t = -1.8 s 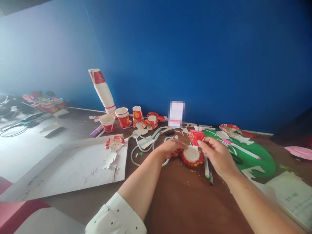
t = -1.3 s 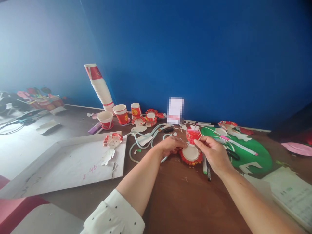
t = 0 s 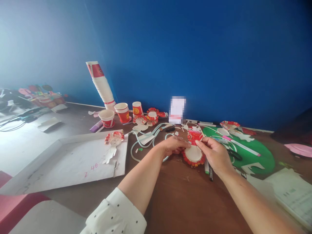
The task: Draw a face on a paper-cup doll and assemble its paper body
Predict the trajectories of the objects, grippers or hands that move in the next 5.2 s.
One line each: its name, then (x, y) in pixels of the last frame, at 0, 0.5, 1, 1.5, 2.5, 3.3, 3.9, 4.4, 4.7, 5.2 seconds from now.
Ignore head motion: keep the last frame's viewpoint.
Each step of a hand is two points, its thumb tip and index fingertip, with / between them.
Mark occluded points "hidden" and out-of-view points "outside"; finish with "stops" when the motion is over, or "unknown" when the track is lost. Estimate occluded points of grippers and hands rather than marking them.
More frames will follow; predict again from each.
left hand: (194, 147)/(187, 147) (197, 147)/(191, 146) (197, 147)/(193, 146) (195, 144)/(192, 144) (197, 146)/(193, 145) (196, 147)/(192, 145) (198, 141)/(190, 141) (197, 142)/(189, 142) (197, 142)/(190, 141) (198, 144)/(193, 143)
right hand: (196, 140)/(197, 143) (198, 139)/(197, 139) (194, 145)/(195, 146) (197, 144)/(197, 147) (196, 145)/(196, 147) (196, 144)/(196, 147) (195, 145)/(196, 149) (195, 144)/(195, 148) (195, 144)/(196, 148) (198, 142)/(198, 147)

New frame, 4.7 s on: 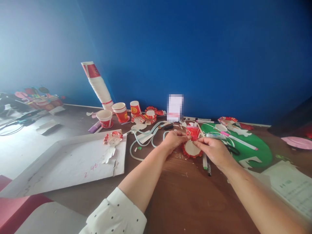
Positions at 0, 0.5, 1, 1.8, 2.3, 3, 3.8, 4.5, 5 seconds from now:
paper-cup doll head with red fringe: (192, 149) (193, 147) (194, 143) (198, 132) (208, 130) (198, 134) (191, 129) (193, 130) (201, 133)
cut-out paper doll body: (193, 133) (197, 130) (197, 130) (215, 154) (205, 150) (198, 153) (192, 146) (191, 147) (196, 151)
left hand: (195, 138)/(188, 138) (196, 141)/(191, 140) (194, 139)/(191, 139) (199, 147)/(201, 143) (194, 136)/(190, 123) (197, 143)/(192, 136) (191, 134)/(186, 131) (191, 135)/(186, 132) (197, 138)/(189, 132)
right hand: (193, 141)/(194, 144) (196, 139)/(196, 143) (197, 138)/(197, 141) (204, 136)/(202, 138) (208, 134)/(209, 131) (199, 137)/(203, 135) (198, 141)/(198, 133) (196, 138)/(197, 133) (197, 139)/(198, 133)

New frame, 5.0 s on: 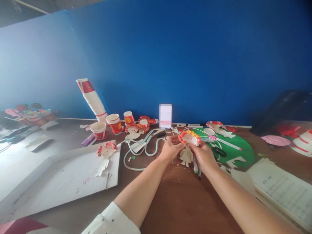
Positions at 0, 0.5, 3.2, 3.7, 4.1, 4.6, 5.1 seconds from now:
left hand: (186, 143)/(180, 138) (181, 144)/(178, 137) (181, 138)/(179, 138) (175, 131)/(176, 135) (183, 141)/(179, 136) (187, 143)/(180, 138) (182, 143)/(179, 139)

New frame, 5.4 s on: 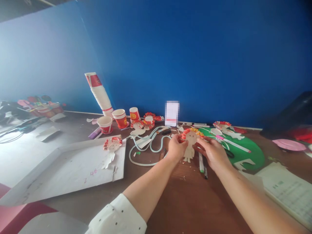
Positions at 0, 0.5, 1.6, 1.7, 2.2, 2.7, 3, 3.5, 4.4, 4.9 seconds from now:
left hand: (187, 142)/(185, 136) (186, 141)/(183, 136) (187, 140)/(184, 138) (187, 140)/(183, 138) (188, 141)/(185, 138) (188, 141)/(186, 138) (189, 141)/(185, 138) (189, 140)/(185, 138) (191, 142)/(188, 139) (193, 143)/(190, 140)
right hand: (196, 137)/(201, 136) (197, 140)/(202, 135) (197, 136)/(201, 134) (199, 134)/(200, 134) (197, 139)/(198, 134) (197, 140)/(199, 135) (196, 138)/(199, 134) (192, 141)/(192, 137) stops

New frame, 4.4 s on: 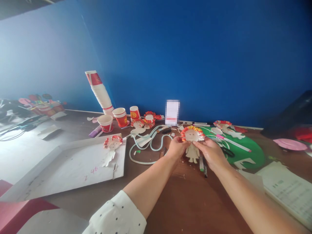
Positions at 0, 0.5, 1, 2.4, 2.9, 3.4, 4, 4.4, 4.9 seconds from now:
paper-cup doll head with red fringe: (193, 135) (193, 134) (188, 133) (136, 121) (136, 122) stops
cut-out paper doll body: (193, 153) (193, 153) (189, 150) (138, 130) stops
red and white piece of cup paper: hidden hidden hidden hidden hidden hidden (147, 131) (178, 135) (191, 141)
left hand: (191, 141)/(188, 138) (194, 141)/(190, 139) (190, 139)/(186, 137) (133, 119)/(133, 121) unknown
right hand: (192, 140)/(192, 137) (192, 140)/(192, 135) (192, 139)/(194, 138) (194, 142)/(192, 140) (194, 142)/(192, 140) (194, 142)/(192, 140) (194, 143)/(191, 140) (190, 142)/(185, 138) (192, 141)/(192, 148)

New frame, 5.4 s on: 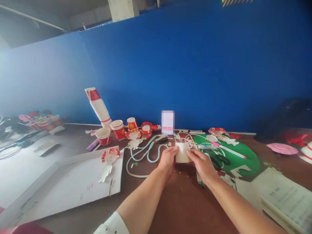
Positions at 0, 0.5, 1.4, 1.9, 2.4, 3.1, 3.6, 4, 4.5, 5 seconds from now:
left hand: (179, 146)/(181, 150) (176, 146)/(175, 153) (174, 147)/(175, 152) (172, 146)/(174, 150) (173, 146)/(175, 150) (173, 144)/(174, 148) (178, 146)/(178, 150) (178, 146)/(181, 151) (176, 145)/(179, 154) (178, 148)/(176, 155)
right hand: (187, 151)/(184, 152) (184, 154)/(185, 159) (186, 156)/(183, 147) (183, 159)/(180, 149) (186, 156)/(181, 149) (186, 153)/(185, 141) (187, 151)/(189, 143) (186, 151)/(187, 146) (185, 150)/(187, 160) (188, 149)/(187, 157)

